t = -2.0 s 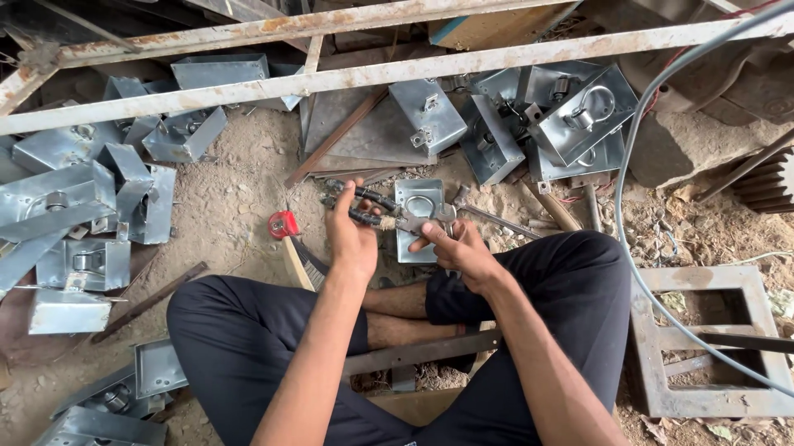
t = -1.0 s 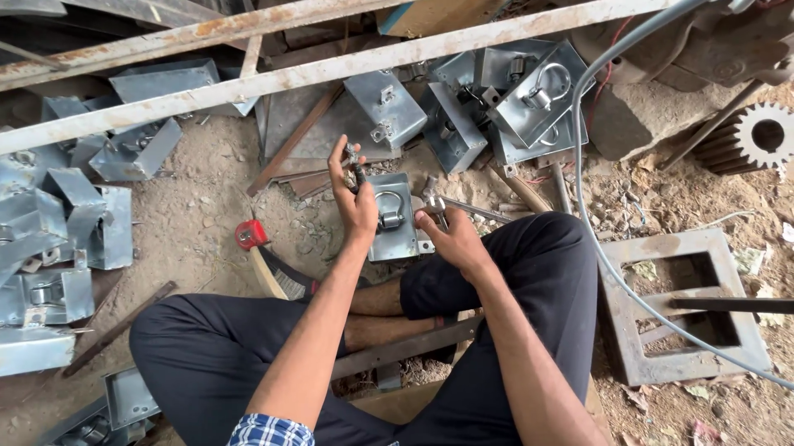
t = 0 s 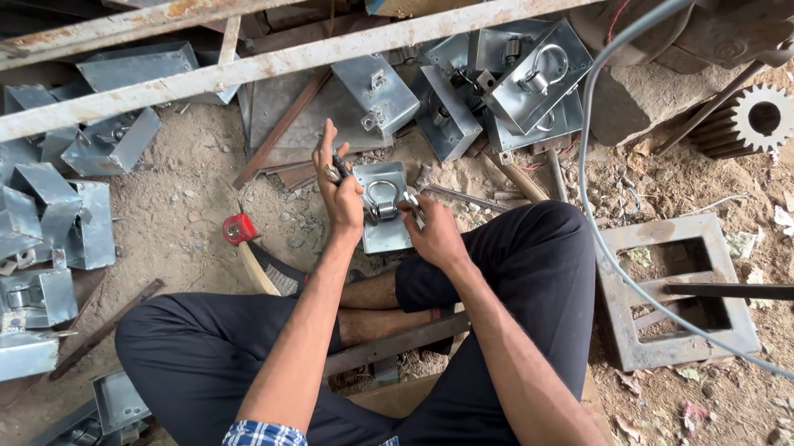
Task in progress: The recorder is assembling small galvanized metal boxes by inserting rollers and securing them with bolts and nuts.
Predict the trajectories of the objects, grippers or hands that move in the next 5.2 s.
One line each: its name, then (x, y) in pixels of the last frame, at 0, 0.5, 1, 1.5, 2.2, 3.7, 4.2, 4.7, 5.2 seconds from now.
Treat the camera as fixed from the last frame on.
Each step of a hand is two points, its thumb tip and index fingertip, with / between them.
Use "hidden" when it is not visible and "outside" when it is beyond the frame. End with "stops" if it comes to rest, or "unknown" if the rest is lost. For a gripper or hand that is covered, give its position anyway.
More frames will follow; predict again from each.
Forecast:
metal pliers with dark handles: (351, 186) (366, 174) (338, 207) (335, 207) (362, 233) (287, 268) stops
small steel wrench: (413, 208) (408, 214) (453, 205) (434, 223) (415, 230) (427, 193) (428, 203) (449, 180) (415, 227)
galvanized metal box with roller and ring: (383, 208) (383, 208) (383, 208) (383, 208) (394, 218) stops
left hand: (349, 182)/(329, 122) (387, 183)/(347, 123) (342, 163)/(357, 177) (382, 180)/(366, 171) (405, 222)/(388, 201) (383, 219)/(391, 206) (398, 225)/(397, 200) (392, 221)/(401, 200) (386, 219)/(397, 202)
right hand: (404, 216)/(401, 205) (400, 217)/(397, 212) (437, 199)/(431, 194) (423, 223)/(421, 212) (423, 243)/(415, 226) (425, 190)/(432, 191) (427, 197)/(441, 201) (463, 184)/(466, 187) (434, 239)/(421, 224)

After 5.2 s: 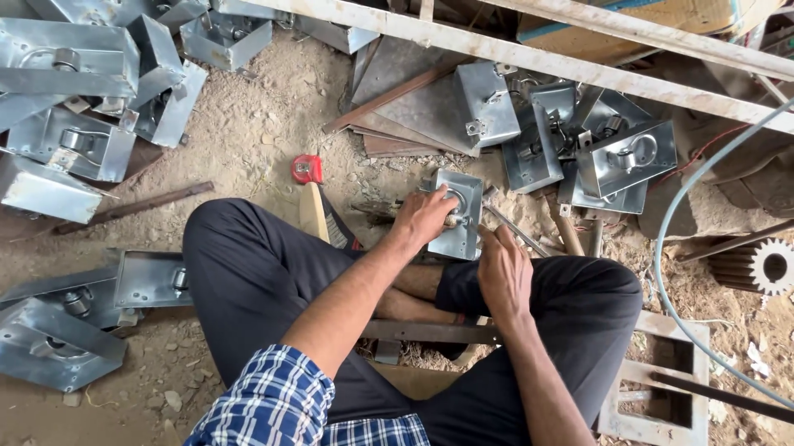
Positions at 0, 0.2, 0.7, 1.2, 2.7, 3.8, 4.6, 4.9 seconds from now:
small steel wrench: (476, 228) (475, 228) (477, 228) (478, 209) (488, 208) (476, 244) (474, 220) (485, 206)
left hand: (433, 210)/(449, 201) (437, 214)/(451, 199) (436, 216)/(452, 199) (439, 217)/(458, 198) (439, 208)/(456, 197) (454, 219)/(449, 189) (456, 205)/(452, 199) (455, 204)/(451, 202)
right hand: (489, 245)/(484, 227) (482, 246)/(479, 226) (484, 245)/(478, 224) (478, 216)/(476, 204) (489, 212)/(490, 202) (470, 241)/(476, 233) (475, 222)/(470, 220) (484, 216)/(480, 210)

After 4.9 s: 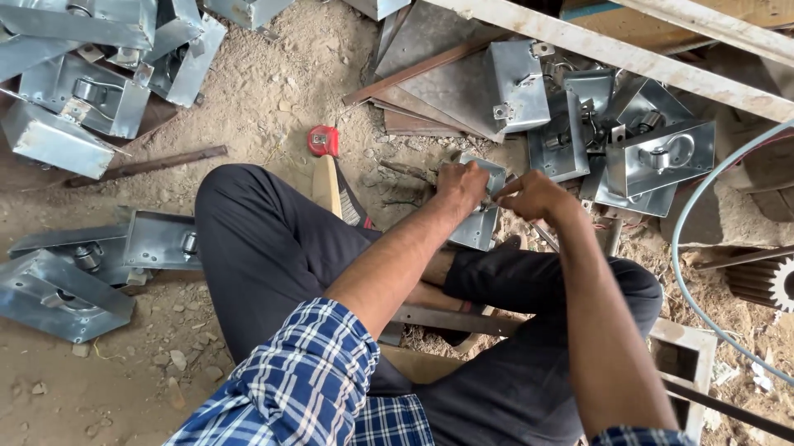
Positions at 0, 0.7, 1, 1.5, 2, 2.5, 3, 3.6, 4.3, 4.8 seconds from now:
small steel wrench: (501, 196) (511, 196) (518, 184) (493, 223) (487, 222) (487, 216) (493, 201) (510, 206) (494, 215) (487, 218)
left hand: (469, 192)/(466, 189) (470, 191)/(465, 192) (470, 187)/(464, 187) (473, 186)/(466, 190) (466, 196)/(461, 190) (467, 196)/(462, 190) (462, 190)/(462, 190) (478, 174)/(475, 193) (469, 190)/(467, 179) (470, 187)/(468, 184)
right hand: (499, 206)/(495, 200) (514, 203)/(511, 201) (515, 190)/(513, 183) (496, 240)/(496, 223) (490, 239)/(492, 222) (489, 235)/(490, 219) (501, 199)/(498, 199) (510, 203)/(510, 201) (501, 234)/(499, 216) (488, 243)/(491, 218)

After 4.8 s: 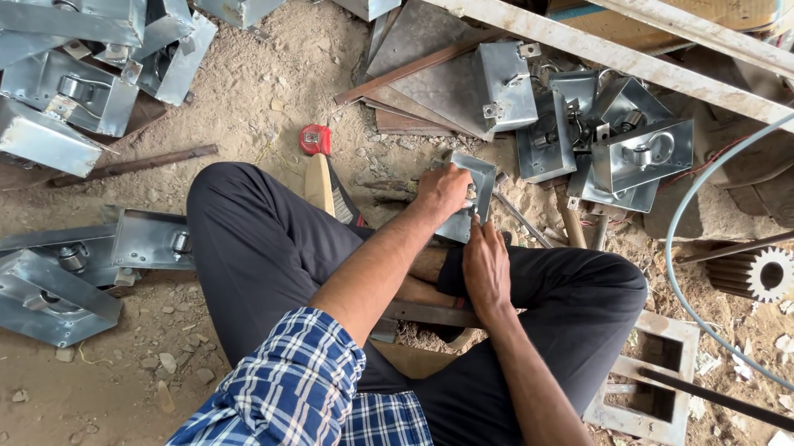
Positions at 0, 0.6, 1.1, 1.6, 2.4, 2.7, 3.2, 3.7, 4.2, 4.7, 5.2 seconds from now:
small steel wrench: (476, 216) (484, 205) (482, 192) (492, 183) (508, 172) (477, 158) (492, 163) (495, 166) (490, 166) (498, 168) (509, 208)
left hand: (460, 184)/(458, 181) (454, 183)/(453, 186) (463, 188)/(460, 190) (465, 192)/(461, 192) (460, 178)/(457, 185) (456, 184)/(450, 190) (461, 184)/(457, 192) (455, 188)/(457, 191) (457, 188)/(458, 193) (464, 185)/(460, 193) (447, 192)/(476, 155)
right hand: (477, 241)/(480, 216) (486, 211)/(482, 204) (483, 202)/(479, 195) (489, 196)/(493, 187) (493, 167)/(496, 170) (473, 162)/(481, 164) (486, 163)/(489, 165) (486, 166)/(490, 167) (485, 166)/(490, 165) (491, 171)/(493, 171) (496, 201)/(500, 202)

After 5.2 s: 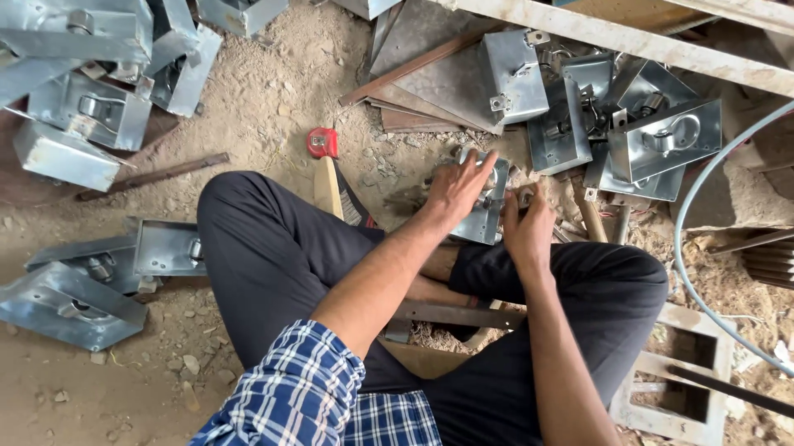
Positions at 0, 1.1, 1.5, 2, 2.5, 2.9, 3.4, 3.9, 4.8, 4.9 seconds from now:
small steel wrench: (524, 201) (499, 214) (493, 211) (496, 200) (492, 194) (494, 201) (490, 202) (490, 201) (501, 204) (502, 205)
left hand: (459, 188)/(487, 148) (473, 184)/(490, 165) (471, 183)/(492, 158) (471, 184)/(487, 160) (476, 178)/(485, 165) (474, 185)/(486, 162) (480, 177)/(486, 165) (473, 179)/(485, 162) (455, 192)/(489, 157) (460, 188)/(492, 157)
right hand: (509, 194)/(514, 195) (502, 214)/(500, 212) (495, 216)/(491, 211) (500, 203)/(495, 198) (495, 202)/(492, 200) (497, 202)/(500, 209) (491, 205)/(495, 205) (490, 200)/(495, 207) (507, 205)/(512, 207) (505, 204)/(507, 210)

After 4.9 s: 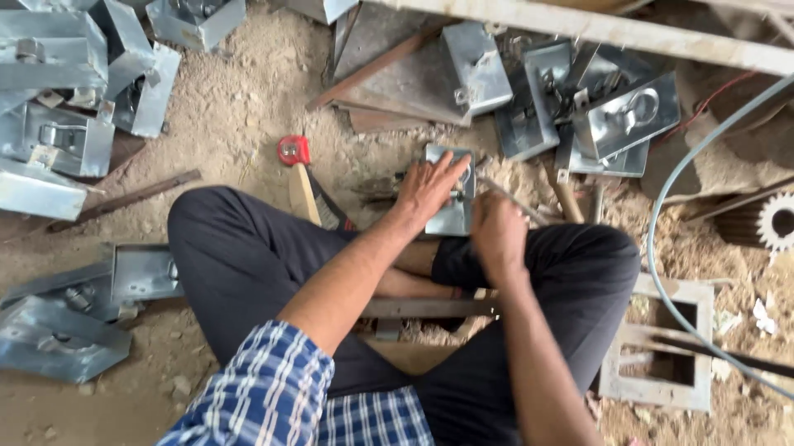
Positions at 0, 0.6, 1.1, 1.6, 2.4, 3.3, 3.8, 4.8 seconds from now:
small steel wrench: (474, 201) (479, 201) (471, 208) (475, 205) (484, 189) (482, 184) (476, 175) (491, 174)
galvanized metal box with roller and ring: (449, 191) (448, 196) (446, 200) (444, 199) (442, 198) (444, 202) (448, 210) (448, 213)
left hand: (434, 188)/(461, 154) (432, 190)/(458, 156) (429, 200)/(456, 162) (436, 189)/(456, 159) (446, 209)/(457, 163) (430, 204)/(442, 186) (455, 216)/(444, 190) (448, 221)/(448, 194)
right hand: (477, 200)/(480, 206) (486, 200)/(491, 198) (480, 203)/(479, 211) (485, 198)/(482, 203) (484, 195)/(486, 196) (468, 196)/(485, 176) (469, 184)/(476, 176) (483, 181)/(487, 190)

